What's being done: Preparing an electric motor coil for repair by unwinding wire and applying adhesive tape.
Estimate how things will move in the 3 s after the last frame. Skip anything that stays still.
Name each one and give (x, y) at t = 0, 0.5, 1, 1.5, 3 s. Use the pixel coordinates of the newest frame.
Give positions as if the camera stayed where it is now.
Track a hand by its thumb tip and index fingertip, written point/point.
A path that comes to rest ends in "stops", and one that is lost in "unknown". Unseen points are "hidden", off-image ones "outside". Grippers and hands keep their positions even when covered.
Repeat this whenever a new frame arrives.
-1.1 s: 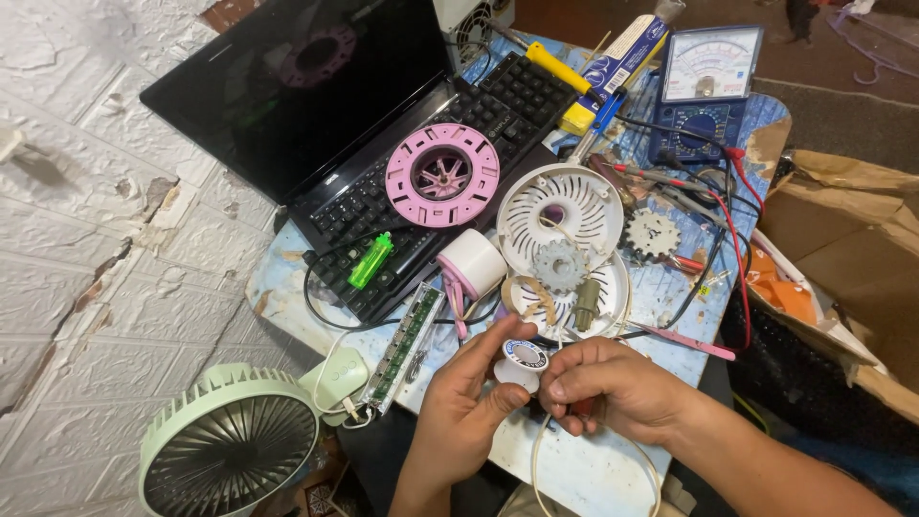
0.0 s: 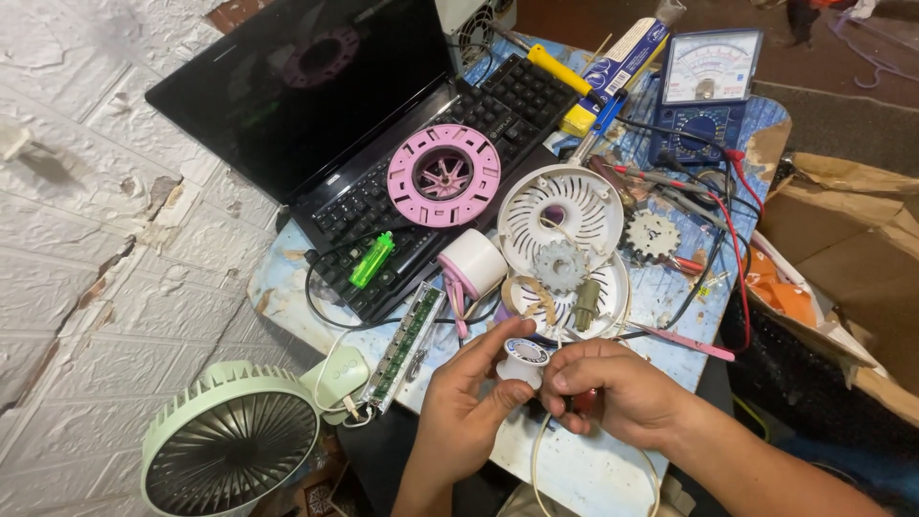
left hand: (528, 381)/(524, 321) (527, 376)/(526, 319) (527, 377)/(526, 319) (531, 375)/(530, 340) (511, 366)/(518, 353)
right hand: (557, 385)/(559, 392) (559, 381)/(565, 395) (557, 376)/(565, 389) (548, 373)/(548, 381) (544, 387)/(537, 352)

